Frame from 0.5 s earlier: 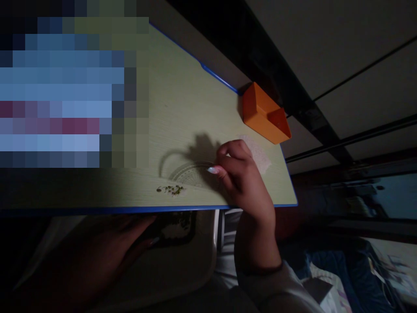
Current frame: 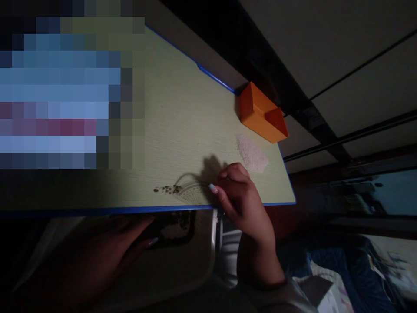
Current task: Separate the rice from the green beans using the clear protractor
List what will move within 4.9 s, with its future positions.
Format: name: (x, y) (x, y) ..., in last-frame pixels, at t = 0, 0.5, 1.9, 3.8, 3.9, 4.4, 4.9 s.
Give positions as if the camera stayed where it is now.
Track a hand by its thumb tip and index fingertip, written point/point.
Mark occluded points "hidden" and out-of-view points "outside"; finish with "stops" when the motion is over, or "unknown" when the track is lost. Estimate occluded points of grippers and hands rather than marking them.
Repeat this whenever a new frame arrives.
clear plastic protractor: (197, 193) (211, 184) (211, 164) (203, 192) (203, 192) (205, 190) (200, 189)
small pile of green beans: (169, 189) (170, 185) (170, 185) (168, 197) stops
right hand: (212, 187)/(217, 203) (226, 178)/(229, 194) (227, 155)/(227, 173) (214, 183)/(216, 191) (213, 183)/(215, 191) (218, 179)/(218, 192) (214, 179)/(216, 190)

